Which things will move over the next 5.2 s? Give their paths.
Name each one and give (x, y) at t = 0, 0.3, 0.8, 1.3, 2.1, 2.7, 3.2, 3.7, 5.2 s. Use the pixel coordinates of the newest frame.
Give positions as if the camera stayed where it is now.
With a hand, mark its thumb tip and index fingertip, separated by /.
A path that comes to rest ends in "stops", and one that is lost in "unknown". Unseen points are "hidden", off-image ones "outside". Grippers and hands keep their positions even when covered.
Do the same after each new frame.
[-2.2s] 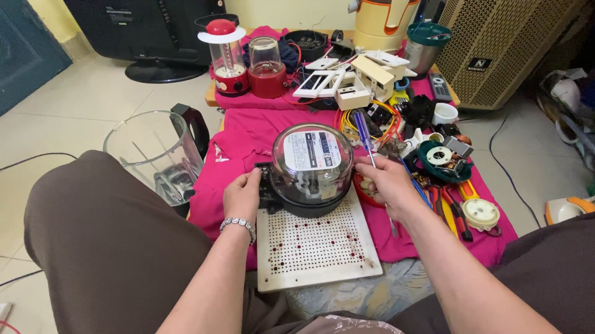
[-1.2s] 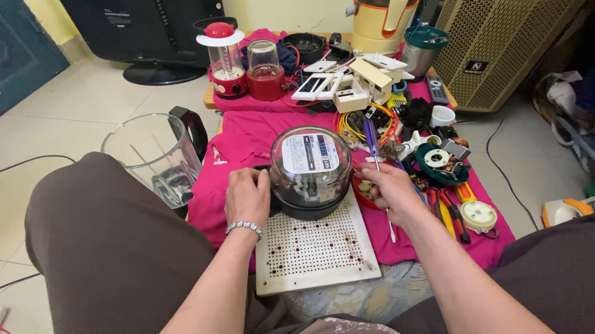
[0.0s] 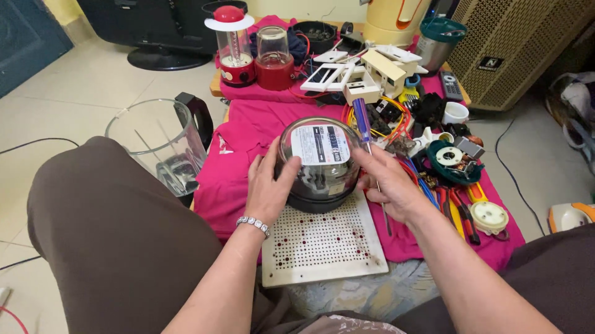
purple-handled screwdriver: (372, 158) (369, 160) (391, 158) (419, 161) (407, 166) (402, 151) stops
red-handled screwdriver: hidden hidden hidden hidden hidden (419, 123) (398, 86) (395, 94) (384, 80)
left hand: (298, 157)/(280, 139) (301, 159)/(281, 141) (289, 153)/(280, 140) (304, 157)/(282, 134) (303, 154)/(284, 132) (309, 148)/(292, 120) (371, 136)/(374, 127) (377, 127)/(373, 128) (373, 131)/(368, 133)
right hand: (352, 146)/(352, 143) (343, 158)/(347, 150) (396, 139)/(382, 148) (419, 161)/(413, 154) (399, 165)/(392, 157) (413, 121)/(410, 113) (396, 84)/(397, 67) (395, 88)/(393, 71) outside/(376, 49)

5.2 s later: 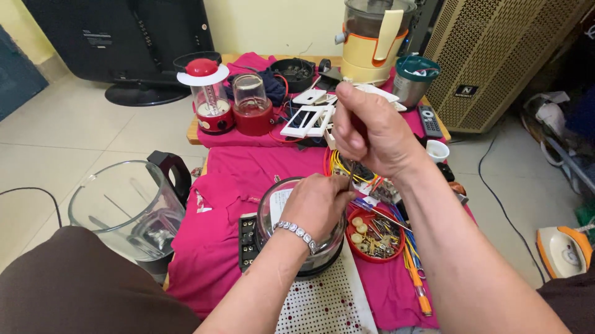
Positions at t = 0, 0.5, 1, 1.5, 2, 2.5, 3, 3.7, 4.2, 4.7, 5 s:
red-handled screwdriver: (355, 153) (358, 152) (363, 153) (348, 161) (345, 164) (358, 159) (359, 164) (163, 141) (206, 171) (222, 168) (225, 166)
left hand: (349, 198)/(345, 199) (350, 197)/(344, 200) (355, 202)/(346, 202) (347, 198)/(337, 204) (348, 200)/(336, 202) (348, 205)/(339, 207) (355, 203)/(344, 205) (210, 177)/(221, 174) (232, 209)/(244, 204) (237, 208)/(251, 204) (240, 208)/(251, 205)
right hand: (347, 80)/(343, 131) (345, 90)/(340, 118) (352, 95)/(341, 133) (317, 110)/(316, 147) (308, 128)/(305, 137) (344, 96)/(331, 113) (325, 110)/(328, 125) (300, 201)/(302, 187) (298, 203)/(297, 193) stops

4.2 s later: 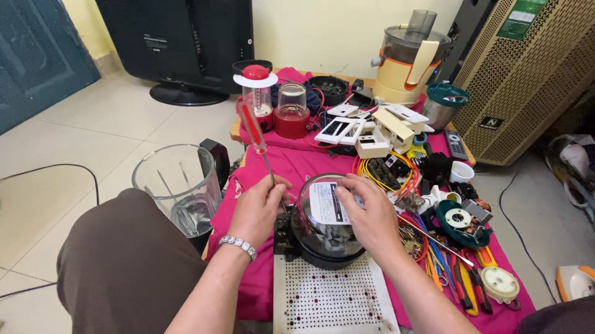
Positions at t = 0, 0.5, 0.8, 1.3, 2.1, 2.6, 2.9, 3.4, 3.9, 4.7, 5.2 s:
red-handled screwdriver: (263, 155) (277, 154) (279, 153) (292, 154) (285, 161) (285, 162) (294, 157) (286, 163) (285, 165) (287, 163) (282, 168)
left hand: (280, 190)/(290, 188) (285, 189)/(296, 188) (287, 190)/(295, 189) (295, 196)/(302, 187) (290, 198)/(298, 185) (291, 198)/(294, 192) (290, 201)/(293, 198) (291, 203)/(293, 190) (289, 206)/(291, 193) (285, 208)/(288, 201) (284, 207)/(294, 198)
right hand: (338, 191)/(336, 183) (339, 190)/(338, 183) (339, 189)/(338, 182) (276, 120)/(281, 97) (250, 118)/(258, 137) (249, 129)/(249, 127) (271, 99)/(262, 118) (256, 108)/(247, 129) (254, 120)/(239, 104) (260, 110)/(244, 123) (248, 126)/(234, 107)

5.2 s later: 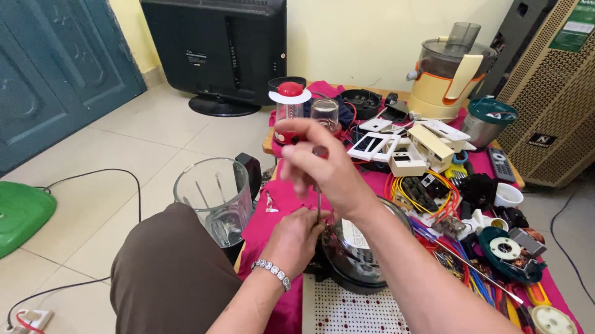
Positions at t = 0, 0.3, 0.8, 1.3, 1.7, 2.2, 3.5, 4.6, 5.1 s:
red-handled screwdriver: (319, 189) (323, 188) (325, 187) (325, 187) (323, 191) (311, 193) (499, 218) (449, 237) (438, 237)
left hand: (319, 228)/(329, 218) (312, 248)/(322, 233) (316, 245)/(318, 239) (316, 246)/(317, 239) (318, 243)/(319, 238) (315, 242)/(312, 241) (318, 237)/(316, 230) (317, 242)/(312, 238) (319, 243)/(315, 242)
right hand: (290, 149)/(276, 129) (301, 132)/(285, 142) (305, 140)/(299, 128) (304, 131)/(291, 134) (302, 140)/(300, 151) (270, 145)/(287, 182) (493, 172)/(502, 175) (470, 264)/(471, 256) (436, 258)/(425, 247)

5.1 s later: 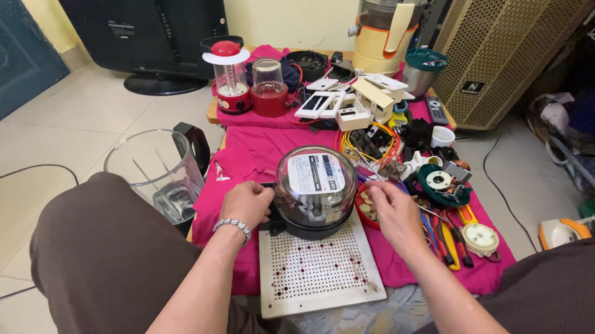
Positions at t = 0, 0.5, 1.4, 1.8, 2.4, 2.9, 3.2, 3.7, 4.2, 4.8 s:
left hand: (270, 197)/(269, 198) (271, 194)/(269, 200) (273, 190)/(268, 193) (262, 197)/(261, 191) (263, 197)/(260, 191) (255, 193)/(248, 201) (252, 191)/(257, 199) (254, 187)/(261, 195) (249, 183)/(261, 196) (257, 194)/(254, 197)
right hand: (375, 191)/(367, 185) (357, 199)/(356, 185) (367, 204)/(366, 171) (369, 199)/(369, 177) (363, 196)/(362, 181) (361, 198)/(361, 183) (356, 198)/(358, 183) (356, 199)/(358, 186) (355, 201)/(357, 188) (356, 190)/(354, 184)

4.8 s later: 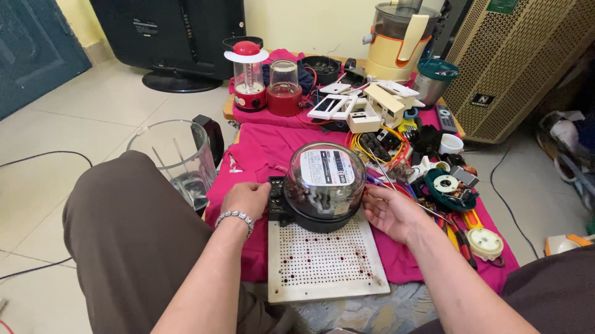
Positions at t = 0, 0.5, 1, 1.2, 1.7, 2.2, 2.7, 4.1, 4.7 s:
electric meter with clear dome cover: (324, 186) (324, 186) (324, 186) (324, 186) (324, 186) (324, 186) (326, 185) (320, 183) (301, 189)
left hand: (270, 187)/(266, 191) (272, 189)/(265, 192) (273, 165)/(269, 171) (295, 155)/(283, 147) (268, 154)/(274, 157) (276, 166)/(269, 177) (277, 161)/(274, 172) (272, 175)/(260, 191) (256, 186)/(242, 201)
right hand: (366, 190)/(364, 185) (362, 184)/(362, 186) (372, 175)/(375, 180) (352, 154)/(359, 152) (388, 148)/(382, 163) (372, 258)/(379, 262) (373, 270)/(385, 276) (404, 238)/(394, 249) (378, 238)/(386, 247)

